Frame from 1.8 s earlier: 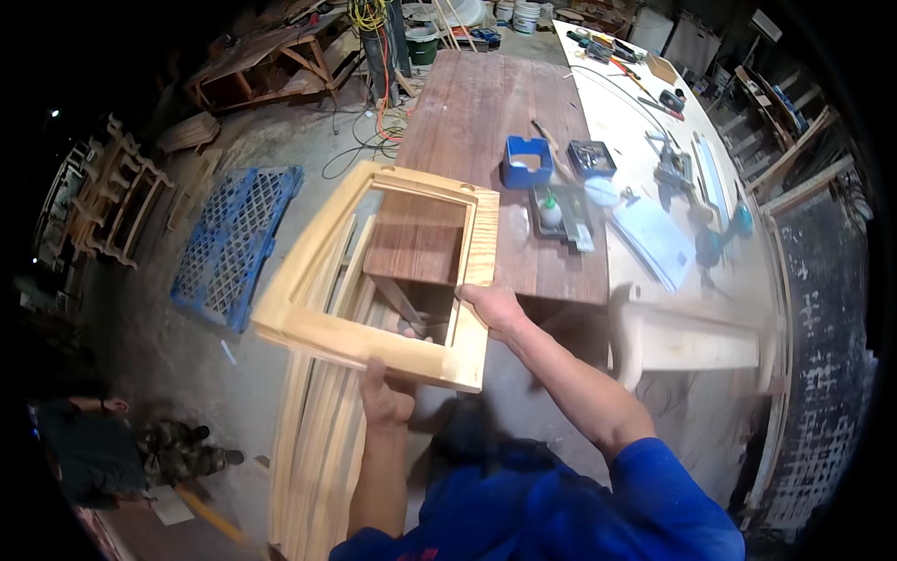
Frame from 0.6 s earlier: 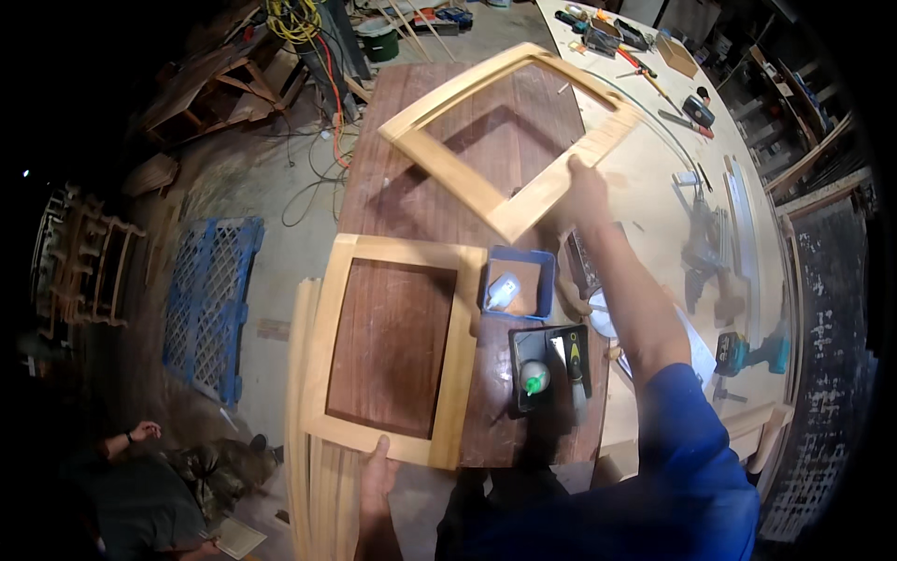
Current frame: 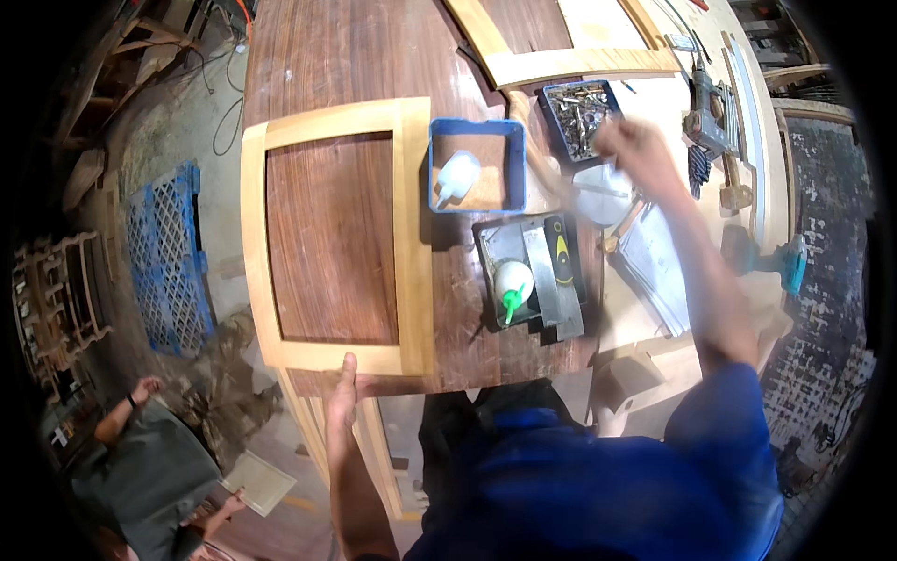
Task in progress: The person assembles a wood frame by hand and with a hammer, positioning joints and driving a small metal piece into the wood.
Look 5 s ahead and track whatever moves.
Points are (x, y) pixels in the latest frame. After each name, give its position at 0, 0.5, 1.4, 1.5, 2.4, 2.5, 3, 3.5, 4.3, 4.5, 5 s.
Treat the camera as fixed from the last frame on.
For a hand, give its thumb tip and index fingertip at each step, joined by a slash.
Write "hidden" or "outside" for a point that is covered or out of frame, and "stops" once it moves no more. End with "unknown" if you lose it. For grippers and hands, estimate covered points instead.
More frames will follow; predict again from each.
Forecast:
light wooden door frame: (338, 238) (340, 243) (341, 232) (313, 244) (331, 272) (334, 260) (339, 232) (311, 278) (325, 259) stops
flat steel plane blade: (541, 280) (526, 320) (484, 413) (485, 444) (518, 421) (520, 423) (472, 417) (392, 409) (317, 356) (312, 358) (308, 366)
left hand: (353, 352)/(361, 357) (374, 368)/(377, 377) (289, 320)/(263, 315) (262, 342)/(235, 332) (419, 382)/(388, 324) (421, 360)/(392, 313) (443, 324)/(425, 286) (357, 370)/(363, 364) (347, 344)/(294, 341) stops
right hand: (600, 134)/(600, 142) (570, 294)/(572, 268) (511, 408)/(506, 408) (500, 403)/(490, 402) (516, 388)/(495, 345) (514, 390)/(498, 346) (472, 386)/(460, 368) (390, 407)/(390, 405) (330, 346)/(335, 339) (321, 345)/(326, 339) (322, 361)/(324, 351)

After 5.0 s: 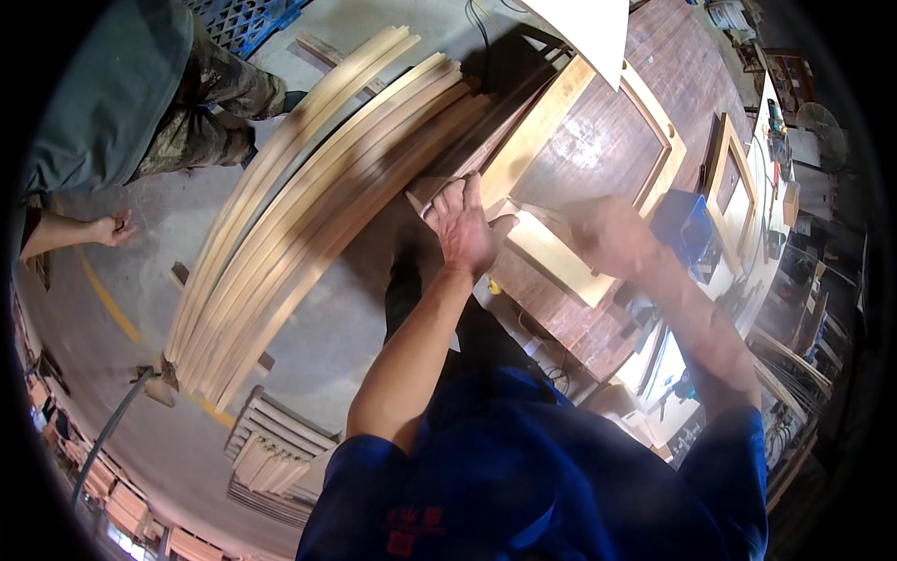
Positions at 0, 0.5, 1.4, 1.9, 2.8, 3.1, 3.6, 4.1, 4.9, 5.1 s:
flat steel plane blade: (541, 213) (538, 212) (536, 215) (536, 217) hidden hidden hidden (553, 261) (563, 276) (555, 299)
left hand: (514, 220)/(474, 173) (514, 222)/(474, 173) (509, 227)/(477, 174) (509, 228)/(478, 176) (555, 259)/(550, 255) (553, 263)/(550, 258) (566, 262)/(556, 258) (560, 217)/(563, 233) (551, 238)/(545, 223) (543, 261)/(540, 252)
right hand: (580, 226)/(572, 219) (575, 226)/(572, 224) (576, 242)/(572, 235) (575, 242)/(571, 236) (555, 251)/(556, 244) (550, 253)/(550, 252) (574, 255)/(569, 251) (580, 253)/(579, 246) (560, 310)/(548, 309) (552, 324)/(536, 327)

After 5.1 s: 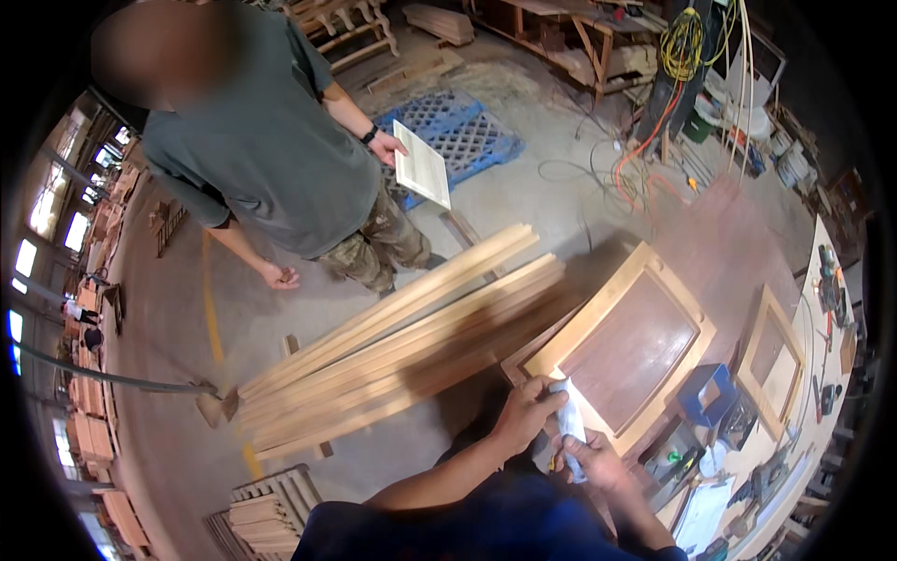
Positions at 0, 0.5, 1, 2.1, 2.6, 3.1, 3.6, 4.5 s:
flat steel plane blade: (569, 425) (618, 432) (568, 418) (588, 464) (592, 464) stops
left hand: (563, 396)/(565, 392) (560, 403)/(563, 408) (564, 437)/(558, 454) (601, 444)/(595, 459) (603, 448)/(596, 463) (607, 443)/(599, 462) (610, 442)/(604, 459) (592, 459)/(627, 442)
right hand: (562, 440)/(553, 446) (610, 444)/(600, 458) (566, 439)/(553, 448) (594, 458)/(585, 461) (596, 457)/(589, 459) (597, 450)/(592, 450) (602, 447)/(596, 451) (605, 441)/(599, 445)

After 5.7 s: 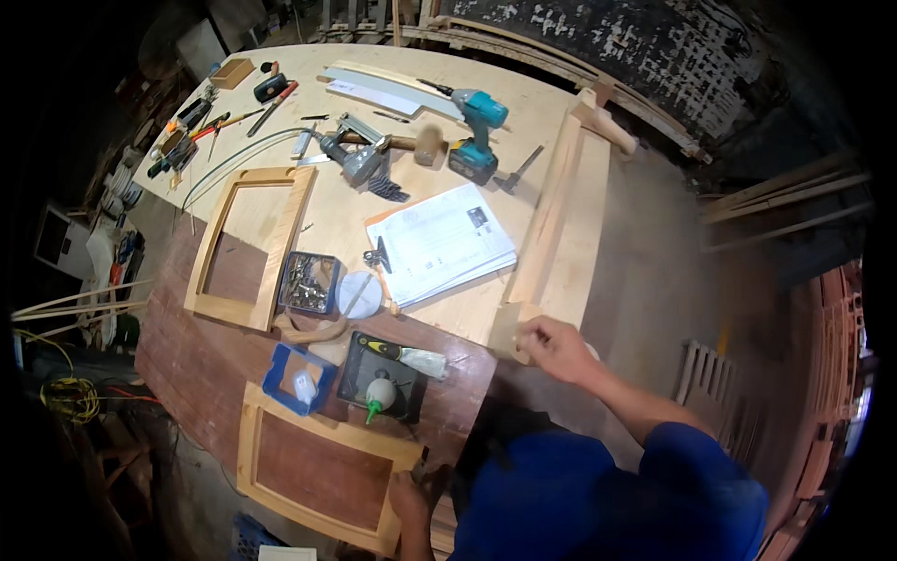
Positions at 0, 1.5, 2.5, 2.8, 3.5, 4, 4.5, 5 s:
flat steel plane blade: (419, 470) (526, 391) (584, 335) (588, 322) (618, 149) (583, 109) (544, 77) (498, 56)
wooden rail with two curved legs: (558, 217) (589, 203) (519, 134) (465, 137) (443, 154) stops
left hand: (429, 477)/(412, 480) (542, 387)/(531, 396) (590, 327)/(590, 343) (595, 311)/(596, 325) (626, 152)/(623, 155) (590, 110)/(584, 114) (553, 78)/(548, 83) (501, 52)/(502, 59)
right hand: (521, 341)/(522, 332) (584, 267)/(593, 247) (551, 173)/(538, 153) (503, 167)/(490, 154) (632, 147)/(628, 150) (620, 108)/(616, 112) (562, 68)/(559, 70) (481, 46)/(474, 50)

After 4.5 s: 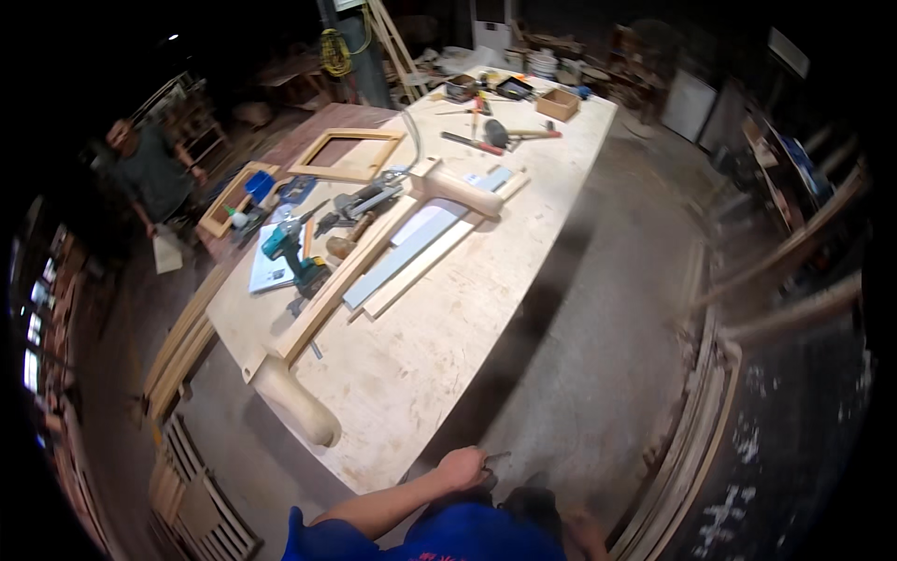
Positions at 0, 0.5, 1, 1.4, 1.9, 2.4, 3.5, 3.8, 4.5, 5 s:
flat steel plane blade: (492, 461) (533, 387) (520, 278) (510, 277) (533, 254) (553, 233) (584, 421) (510, 480) outside outside
yellow-handled claw hammer: hidden hidden (477, 85) (477, 85) (477, 85) (484, 73) (560, 298) (519, 401) (323, 548) (232, 500)
left hand: (484, 474)/(477, 464) (543, 393)/(529, 395) (533, 285)/(521, 296) (526, 269)/(520, 286) (549, 225)/(555, 244) (552, 235)/(555, 250) (587, 409)/(591, 422) (577, 477)/(573, 490) outside outside
right hand: (562, 518)/(565, 516) (612, 386)/(612, 379) (570, 209)/(566, 211) (516, 136)/(513, 137) (478, 122)/(481, 119) (481, 99)/(484, 100) (556, 310)/(557, 306) (536, 389)/(532, 385) (361, 546)/(368, 541) (266, 506)/(276, 504)

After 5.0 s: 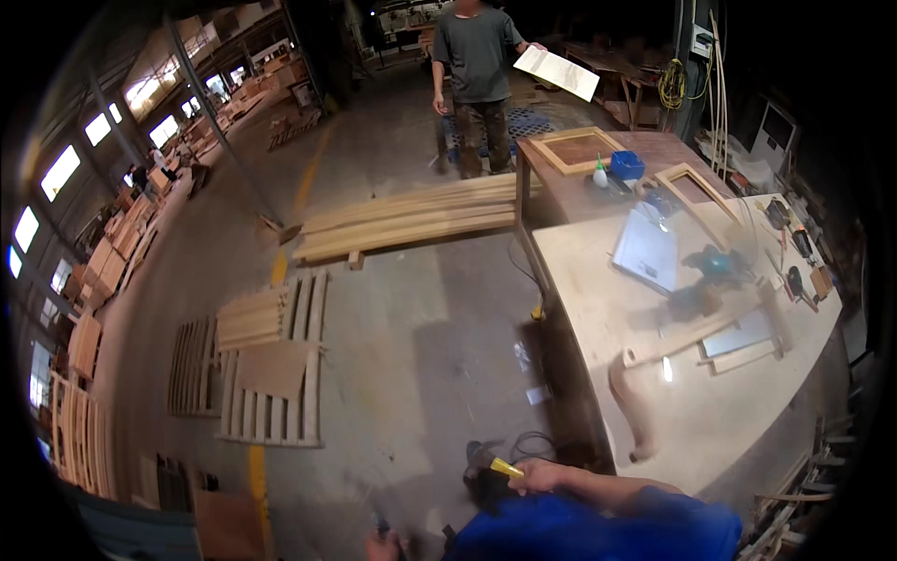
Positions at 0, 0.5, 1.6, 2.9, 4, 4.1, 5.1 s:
flat steel plane blade: (383, 532) (375, 377) hidden (521, 135) (572, 164) stops
yellow-handled claw hammer: (507, 470) (486, 312) (509, 183) (495, 217) (470, 248) (471, 248) (518, 204)
left hand: (396, 529)/(396, 528) (388, 381)/(379, 389) (465, 86)/(461, 65) (517, 136)/(517, 135) (566, 167)/(568, 168) stops
right hand: (510, 482)/(517, 483) (484, 351)/(492, 355) (505, 213)/(506, 216) (481, 212)/(482, 213) (470, 226)/(473, 227) (470, 225)/(472, 227) (517, 184)/(519, 189)

